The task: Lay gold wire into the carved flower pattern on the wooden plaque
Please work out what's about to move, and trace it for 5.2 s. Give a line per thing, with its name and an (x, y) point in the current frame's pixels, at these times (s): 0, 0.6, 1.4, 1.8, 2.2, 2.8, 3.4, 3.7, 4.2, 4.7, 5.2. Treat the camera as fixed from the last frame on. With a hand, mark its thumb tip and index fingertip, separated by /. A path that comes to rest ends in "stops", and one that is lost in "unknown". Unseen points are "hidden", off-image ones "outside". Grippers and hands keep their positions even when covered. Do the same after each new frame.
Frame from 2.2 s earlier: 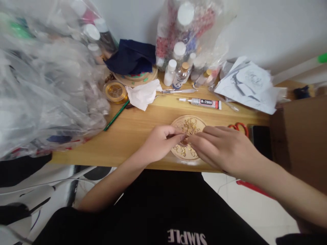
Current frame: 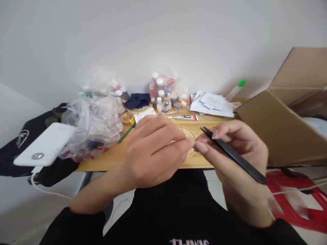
black tweezers: (234, 155) (222, 137) (212, 144) (209, 141) (207, 140) (207, 141) (206, 142) (205, 142) (198, 138) (185, 151) (175, 157)
shaped piece of gold wire: (195, 145) (193, 142) (187, 141) (185, 140) (184, 138) (183, 138) (184, 139) (184, 140) (178, 141) (174, 141) (169, 141)
left hand: (189, 143)/(192, 147) (181, 133)/(186, 137) (177, 137)/(182, 140) (177, 134)/(181, 136) (177, 134)/(182, 136) (178, 137)/(182, 137) (182, 140)/(184, 141) (181, 140)/(184, 142) (173, 138)/(177, 139) (166, 135)/(167, 137) (165, 137)/(167, 138)
right hand: (197, 146)/(214, 138) (201, 132)/(206, 128) (191, 144)/(196, 137) (190, 139)/(195, 134) (188, 137)/(194, 133) (186, 140)/(194, 134) (186, 141)/(193, 137) (186, 143)/(193, 137) (187, 136)/(189, 133) (180, 149)/(178, 144) (169, 158)/(168, 153)

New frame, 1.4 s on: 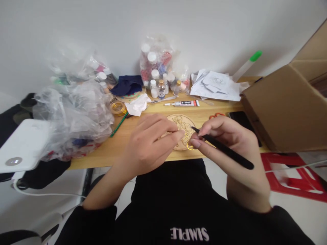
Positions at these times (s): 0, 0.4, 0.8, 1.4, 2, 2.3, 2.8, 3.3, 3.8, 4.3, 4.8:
black tweezers: (223, 148) (218, 143) (216, 141) (215, 142) (214, 143) (213, 143) (202, 133) (185, 144) (174, 150) stops
shaped piece of gold wire: (189, 142) (187, 140) (185, 137) (184, 136) (185, 138) (185, 139) (177, 137) (173, 133) (167, 133) stops
left hand: (177, 136)/(183, 140) (176, 132)/(182, 135) (176, 132)/(183, 136) (177, 135)/(183, 136) (182, 139)/(186, 140) (181, 139)/(185, 141) (172, 133)/(176, 133) (163, 127)/(164, 128) (162, 128)/(165, 129) (157, 132)/(164, 132) (157, 135)/(164, 133)
right hand: (194, 145)/(201, 137) (193, 139)/(200, 132) (190, 136)/(198, 130) (188, 139)/(198, 132) (188, 141)/(197, 135) (187, 142)/(196, 136) (187, 130)/(191, 126) (179, 142)/(177, 137) (167, 151)/(166, 146) stops

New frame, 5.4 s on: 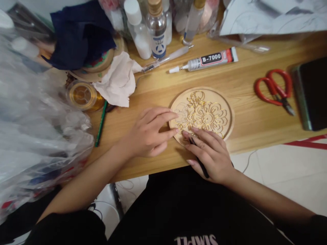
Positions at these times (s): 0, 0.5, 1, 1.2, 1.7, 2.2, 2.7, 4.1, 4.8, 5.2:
left hand: (166, 137)/(177, 132) (166, 137)/(176, 133) (166, 138)/(176, 131) (167, 139)/(176, 134) (167, 140)/(177, 135) (167, 139)/(177, 134) (167, 139)/(177, 135) (167, 138)/(178, 133) (175, 122)/(173, 123) (173, 121)/(170, 123)

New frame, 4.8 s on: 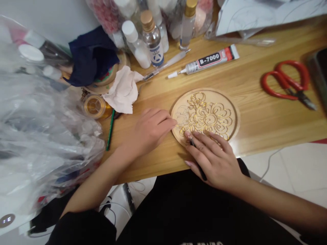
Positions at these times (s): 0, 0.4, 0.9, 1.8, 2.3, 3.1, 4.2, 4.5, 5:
left hand: (176, 125)/(174, 126) (174, 124)/(172, 126) (171, 122)/(171, 124) (173, 121)/(172, 123) (174, 137)/(178, 139) (175, 136)/(178, 136) (177, 145)/(182, 133) (179, 152)/(184, 135) (180, 153)/(183, 135)

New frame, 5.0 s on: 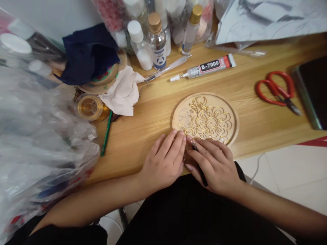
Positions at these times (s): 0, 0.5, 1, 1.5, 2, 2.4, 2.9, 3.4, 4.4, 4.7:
black tweezers: (199, 163) (206, 161) (221, 148) (203, 142) (202, 142) (201, 141) (203, 138) (202, 137) (209, 135) (207, 135)
shaped piece of gold wire: (186, 133) (186, 132) (186, 131) (181, 129) (181, 128) (180, 129) (180, 130) (180, 129) (182, 131) (184, 130)
right hand: (189, 160)/(188, 151) (195, 154)/(192, 148) (201, 140)/(192, 137) (187, 136)/(190, 123) (189, 137)/(186, 130) (189, 138)/(183, 130) (189, 137)/(181, 130) (190, 138)/(184, 124) (193, 137)/(189, 122) (193, 136)/(188, 126)

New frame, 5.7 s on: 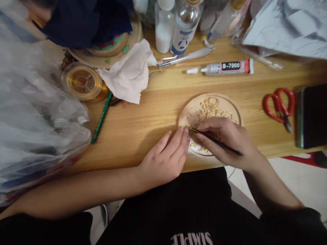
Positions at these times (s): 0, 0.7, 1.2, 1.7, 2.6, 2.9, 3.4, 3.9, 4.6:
black tweezers: (216, 141) (212, 145) (207, 147) (213, 149) (224, 152) (222, 152) (220, 152) stops
right hand: (199, 137)/(200, 131) (195, 136)/(203, 124) (195, 136)/(206, 125) unknown

